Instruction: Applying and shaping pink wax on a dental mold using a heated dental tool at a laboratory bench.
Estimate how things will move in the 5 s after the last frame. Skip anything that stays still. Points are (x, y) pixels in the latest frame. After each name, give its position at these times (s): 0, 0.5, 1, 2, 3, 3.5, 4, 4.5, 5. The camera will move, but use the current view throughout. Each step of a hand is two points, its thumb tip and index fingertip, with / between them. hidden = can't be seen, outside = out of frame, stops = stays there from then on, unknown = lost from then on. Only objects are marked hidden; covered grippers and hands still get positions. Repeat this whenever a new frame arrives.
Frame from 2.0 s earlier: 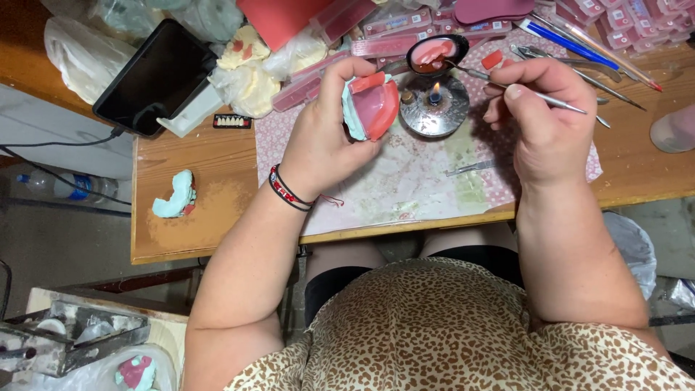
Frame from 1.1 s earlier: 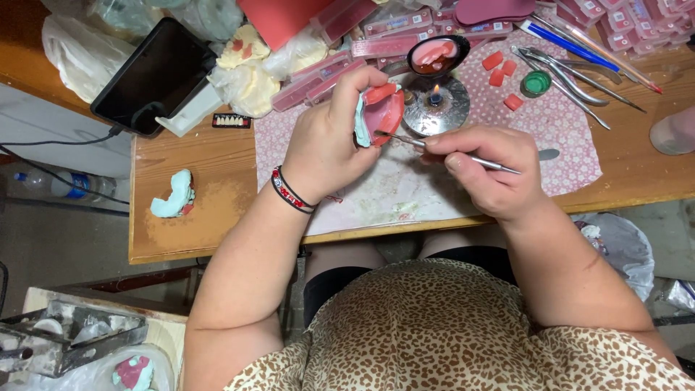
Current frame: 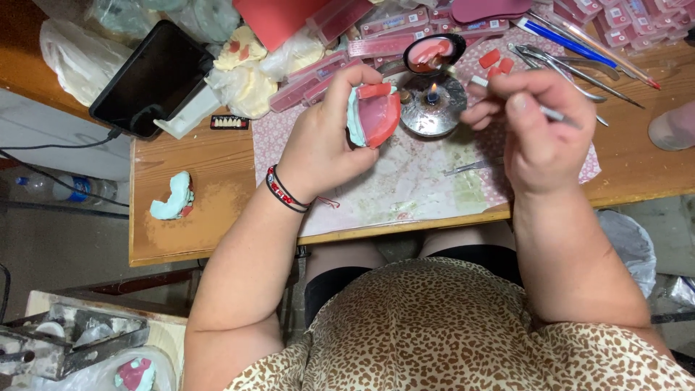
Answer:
light blue dental mold with pink wax rim: (372, 114) (368, 106) (361, 103) (354, 108) (367, 103) (375, 106) (374, 105) (375, 112) (374, 114)
metal dental wax spatula: (510, 96) (514, 86) (518, 107) (506, 108) (499, 106) (500, 107) (509, 82) (504, 107) (465, 134)
left hand: (371, 151)/(374, 82) (376, 142)/(370, 63) (364, 144)/(359, 64) (380, 146)/(346, 65) (376, 141)/(361, 61) (372, 143)/(374, 62) (374, 142)/(373, 65) (374, 148)/(378, 76) (371, 148)/(381, 76)
right hand: (508, 95)/(496, 84) (508, 87)/(498, 76) (513, 103)/(505, 94) (500, 99)/(489, 98) (492, 98)/(481, 98) (493, 97)/(482, 97) (507, 68)/(498, 70) (499, 100)/(490, 97) (467, 133)/(457, 129)

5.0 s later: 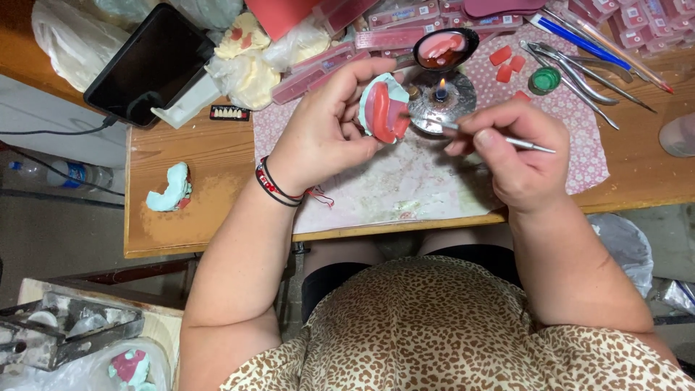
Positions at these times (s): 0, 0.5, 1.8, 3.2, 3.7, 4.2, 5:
metal dental wax spatula: (478, 133) (480, 136) (510, 114) (476, 138) (478, 138) (468, 145) (466, 144)
right hand: (480, 131)/(470, 127) (479, 134)/(469, 128) (503, 106)/(492, 104) (476, 143)/(464, 137) (475, 144)/(463, 136) (466, 148)/(457, 141) (463, 148)/(454, 142)

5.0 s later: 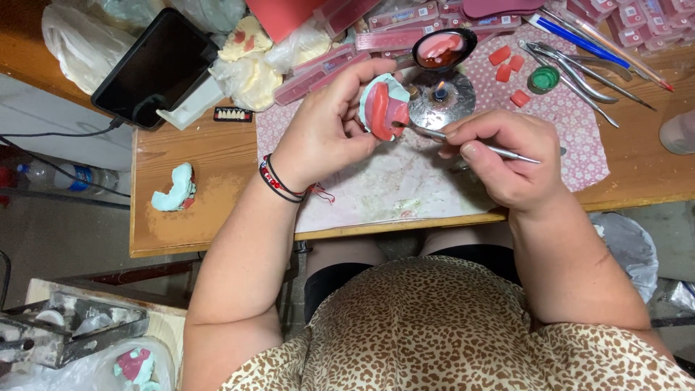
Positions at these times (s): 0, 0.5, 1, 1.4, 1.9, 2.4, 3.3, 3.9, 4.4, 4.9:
light blue dental mold with pink wax rim: (384, 108) (385, 108) (384, 105) (382, 104) (383, 100) (382, 102) (375, 109) (384, 116) (407, 130) (407, 132)
metal dental wax spatula: (467, 142) (474, 130) (488, 133) (522, 86) (525, 92) (510, 108) (510, 107) (538, 91) (527, 79) (489, 133)
left hand: (375, 138)/(393, 71) (372, 140)/(395, 71) (381, 143)/(390, 71) (387, 140)/(381, 67) (386, 137)/(378, 64) (382, 137)/(380, 63) (387, 138)/(365, 80) (406, 145)/(380, 81) (426, 157)/(391, 104) (428, 154)/(384, 108)
right hand: (464, 146)/(455, 141) (471, 136)/(461, 127) (485, 131)/(474, 124) (521, 83)/(516, 75) (522, 93)/(518, 85) (501, 100)/(487, 94) (505, 97)/(491, 96) (525, 79)/(516, 75) (528, 70)/(520, 68) (490, 135)/(480, 123)

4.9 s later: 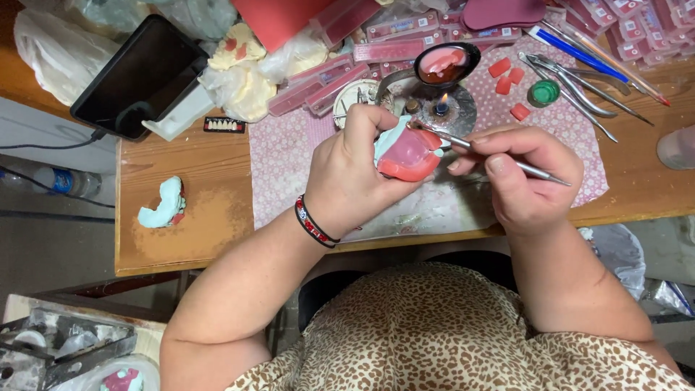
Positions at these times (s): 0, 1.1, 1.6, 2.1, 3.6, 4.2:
light blue dental mold with pink wax rim: (407, 150) (403, 147) (402, 147) (405, 149) (401, 142) (403, 137)
metal dental wax spatula: (492, 153) (498, 156) (492, 162) (486, 157) (524, 130) (486, 158)
left hand: (429, 173)/(384, 125) (424, 171)/(379, 122) (422, 170)/(378, 122) (426, 171)/(379, 123) (418, 168)/(381, 115) (401, 166)/(399, 103)
right hand: (494, 157)/(483, 143) (503, 159)/(491, 147) (499, 165)/(486, 151) (487, 167)/(476, 150) (532, 136)/(522, 123) (487, 163)/(474, 152)

